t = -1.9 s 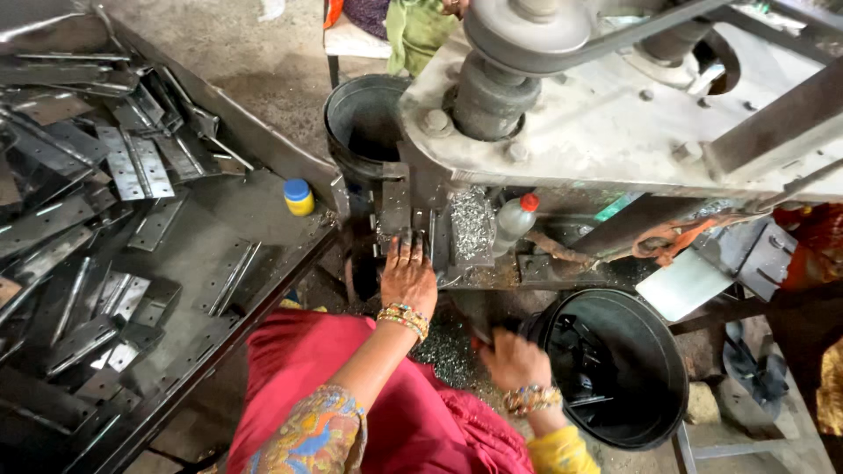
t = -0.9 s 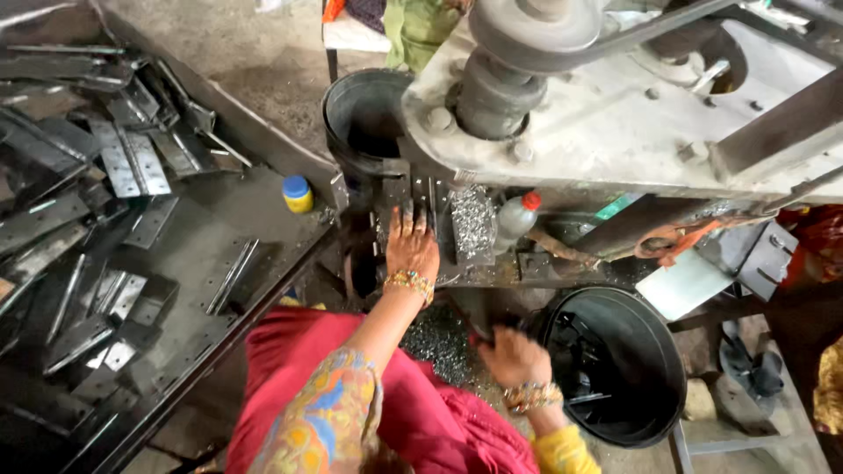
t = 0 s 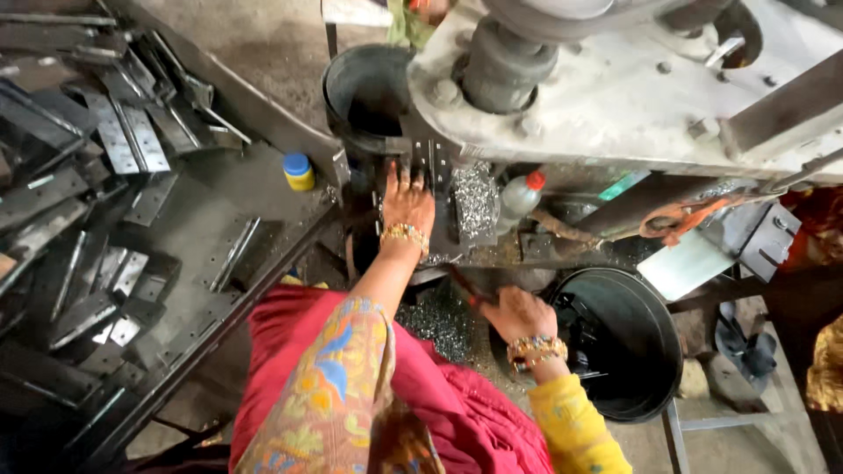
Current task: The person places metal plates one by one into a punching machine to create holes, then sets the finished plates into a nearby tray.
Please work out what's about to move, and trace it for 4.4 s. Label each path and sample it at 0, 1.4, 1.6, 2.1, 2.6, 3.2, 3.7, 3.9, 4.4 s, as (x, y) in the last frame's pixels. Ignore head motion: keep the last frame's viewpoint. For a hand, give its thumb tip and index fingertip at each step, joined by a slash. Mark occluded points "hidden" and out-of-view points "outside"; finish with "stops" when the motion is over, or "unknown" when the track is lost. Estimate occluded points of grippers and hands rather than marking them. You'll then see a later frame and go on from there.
machine lever handle: (468, 290) (478, 265) (478, 265) (479, 266) (473, 275) (479, 295) (471, 296) (468, 283) (467, 303)
steel hinge plate: (424, 174) (430, 155) (430, 155) (430, 155) (430, 155) (430, 155) (430, 155) (430, 155) hidden
steel hinge plate: (234, 254) (238, 223) (248, 223) (245, 224) (439, 237) (436, 202) (431, 206) (429, 188) (429, 179)
left hand: (422, 199)/(420, 190) (232, 237)/(228, 229) (236, 226)/(230, 212) (224, 230)/(220, 227) (456, 275)/(451, 256) (437, 233)/(431, 225) (431, 229)/(428, 221) (433, 216)/(426, 214) (432, 205)/(427, 194)
right hand: (483, 307)/(506, 310) (493, 252)/(513, 242) (493, 254)/(511, 242) (490, 260)/(512, 251) (485, 274)/(502, 266) (483, 317)/(500, 315) (481, 314)/(501, 319) (483, 299)/(505, 304) (481, 313)/(497, 315)

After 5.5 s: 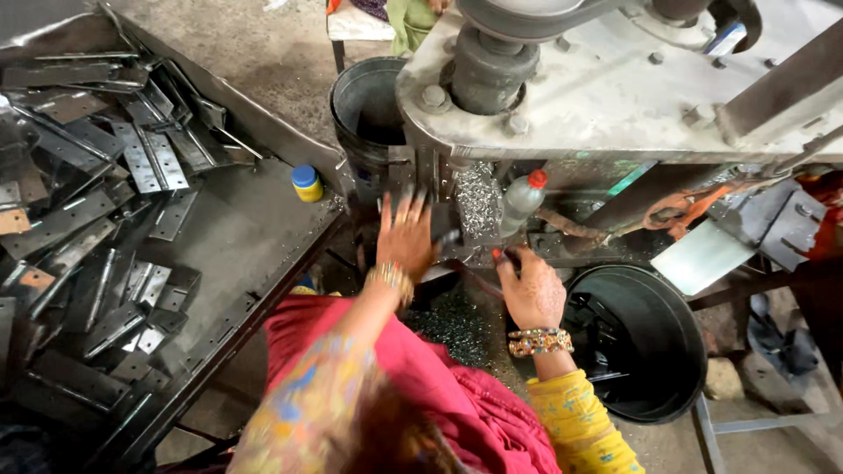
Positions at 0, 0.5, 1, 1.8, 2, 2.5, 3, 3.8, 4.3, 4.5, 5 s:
machine lever handle: (482, 283) (487, 282) (489, 284) (478, 277) (479, 280) (480, 305) (480, 314) (481, 308) (511, 297) (507, 291) (511, 280)
steel hinge plate: (428, 226) (430, 221) (434, 216) (419, 229) (431, 226) (428, 213) (424, 210) (426, 168) (433, 176) stops
steel hinge plate: (146, 283) (146, 283) (146, 283) (146, 283) (146, 283) (146, 283) (146, 283) (146, 283) (146, 283) (168, 279) (210, 271)
left hand: (449, 241)/(426, 209) (445, 225)/(426, 199) (434, 248)/(426, 224) (432, 255)/(429, 241) (438, 245)/(439, 228) (435, 247)/(429, 224) (431, 236)/(427, 214) (435, 199)/(429, 183) (365, 257)/(355, 246) (204, 262)/(190, 255) (249, 243)/(251, 247)
right hand: (499, 258)/(512, 253) (506, 254)/(514, 250) (508, 252)/(519, 244) (501, 263)/(511, 256) (495, 270)/(504, 261) (490, 320)/(505, 330) (489, 316)/(504, 335) (496, 318)/(514, 338) (535, 262)/(549, 258) (535, 261)/(546, 256) (533, 249)/(543, 251)

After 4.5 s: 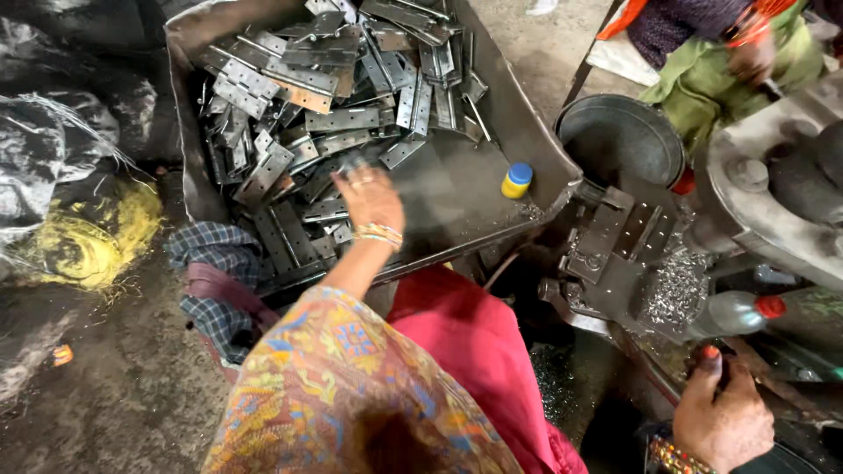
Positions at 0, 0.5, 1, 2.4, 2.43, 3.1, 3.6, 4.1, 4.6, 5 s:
machine lever handle: (652, 375) (659, 367) (661, 366) (633, 346) (631, 346) (624, 357) (612, 387) (607, 377) (608, 383) (600, 377)
steel hinge plate: hidden hidden (351, 193) (609, 284) (610, 280) (620, 262) (626, 252) (628, 241) (631, 242) (617, 226)
steel hinge plate: (377, 197) (401, 207) (455, 222) stops
left hand: (392, 196)/(384, 186) (426, 199)/(425, 202) (389, 187)/(376, 166) (599, 314)/(600, 294) (602, 309)/(603, 288) (614, 290)/(607, 267) (616, 287)/(611, 264) (624, 270)/(621, 249) (617, 267)/(617, 248) (618, 244)/(613, 233)
right hand: (707, 365)/(722, 368) (709, 352)/(716, 360) (703, 351)/(718, 361) (658, 349)/(667, 353) (655, 351)/(666, 357) (646, 366)/(654, 403) (630, 402)/(640, 401) (624, 391)/(627, 419) (618, 396)/(622, 419) (613, 402)/(620, 416)

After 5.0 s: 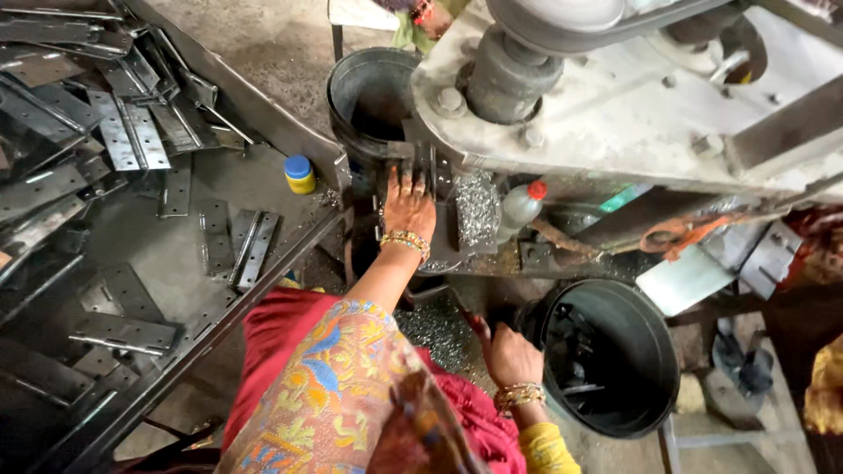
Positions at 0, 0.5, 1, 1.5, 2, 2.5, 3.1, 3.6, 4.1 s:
machine lever handle: (469, 313) (477, 331) (477, 292) (472, 284) (468, 321) (469, 323) (474, 309) (476, 313) (491, 290)
steel hinge plate: (424, 178) (432, 184) (444, 257) (441, 233) (428, 222) (425, 202) (440, 179) (439, 165) (436, 177)
left hand: (431, 194)/(426, 185) (430, 203)/(426, 192) (432, 269)/(441, 257) (430, 248)/(426, 245) (439, 247)/(434, 243) (436, 237)/(430, 237) (435, 222)/(430, 223) (433, 205)/(429, 203) (283, 255)/(258, 234)
right hand: (485, 329)/(497, 336) (484, 331)/(495, 353) (489, 270)/(509, 300) (487, 275)/(509, 296) (480, 336)/(498, 349) (476, 332)/(493, 341) (483, 334)/(495, 350) (480, 340)/(492, 353) (505, 250)/(518, 259)

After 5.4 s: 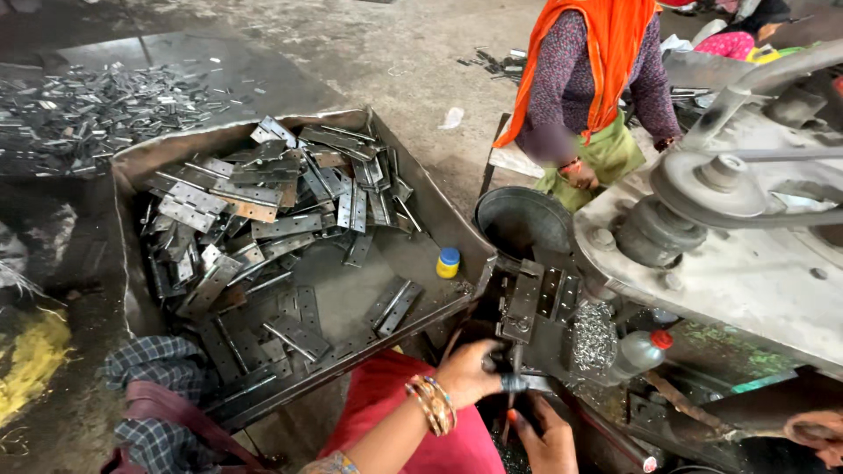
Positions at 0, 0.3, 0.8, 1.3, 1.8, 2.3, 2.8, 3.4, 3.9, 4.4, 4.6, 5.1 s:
machine lever handle: (609, 432) (609, 432) (568, 411) (561, 438) (548, 443) (554, 437) (546, 438) (551, 409) (566, 393) (588, 400) stops
steel hinge plate: (519, 375) (524, 374) (543, 335) (544, 325) (539, 330) (549, 315) (547, 302) (540, 305) (555, 332) (577, 335) (570, 337) (567, 337)
left hand: (513, 381)/(506, 354) (496, 365)/(504, 356) (527, 360)/(525, 356) (534, 349)/(531, 343) (528, 358)/(528, 343) (535, 333)/(536, 314) (538, 327)/(533, 322) (530, 326)/(534, 299) (542, 344)/(547, 334) (539, 365)/(551, 332) (534, 365)/(549, 328) (540, 346)/(549, 338)
right hand: (510, 413)/(517, 389) (544, 409)/(542, 393) (581, 428)/(592, 427) (561, 446)/(578, 457) (544, 468)/outside (548, 460)/(562, 469) (547, 459)/(565, 472) (555, 422)/(575, 423) (590, 375)/(602, 374) (643, 370)/(636, 375) (637, 369)/(627, 378) (637, 367)/(624, 378)

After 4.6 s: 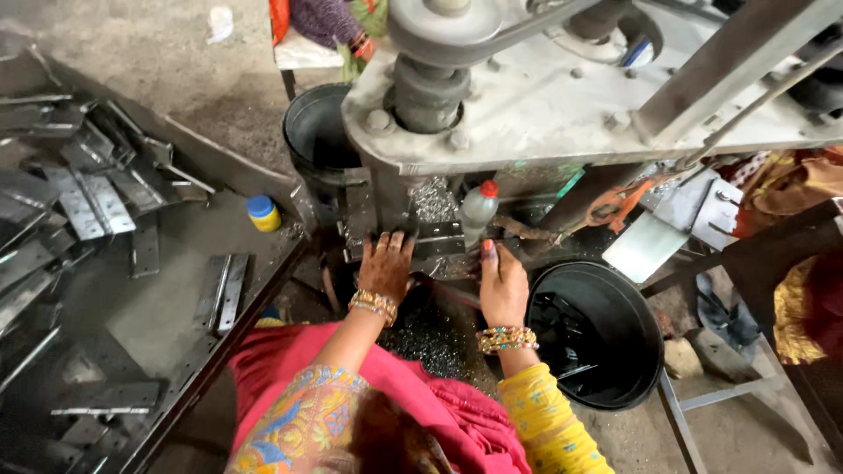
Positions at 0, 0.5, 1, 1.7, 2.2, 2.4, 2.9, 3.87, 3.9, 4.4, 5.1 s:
machine lever handle: (458, 294) (455, 291) (457, 290) (452, 296) (443, 287) (448, 297) (460, 315) (448, 319) (455, 319) (446, 314) (473, 310)
steel hinge plate: (424, 240) (410, 251) (385, 235) (396, 236) (398, 236) (399, 238) (398, 231) (394, 208) (399, 206) (388, 200) (401, 191)
left hand: (412, 275)/(411, 235) (400, 264)/(405, 251) (413, 276)/(413, 261) (431, 310)/(451, 307) (402, 257)/(400, 237) (404, 258)/(401, 237) (403, 258)/(396, 237) (402, 234)/(397, 218) (401, 234)/(398, 220) (396, 230)/(390, 215) (327, 273)/(319, 250)
right hand: (487, 243)/(485, 252) (486, 242)/(482, 254) (479, 244)/(481, 254) (458, 312)/(455, 294) (458, 290)/(474, 264) (465, 303)/(484, 302) (474, 318)/(487, 333) (464, 325)/(485, 342) (463, 326)/(484, 341) (464, 322)/(480, 344) (488, 278)/(498, 269)

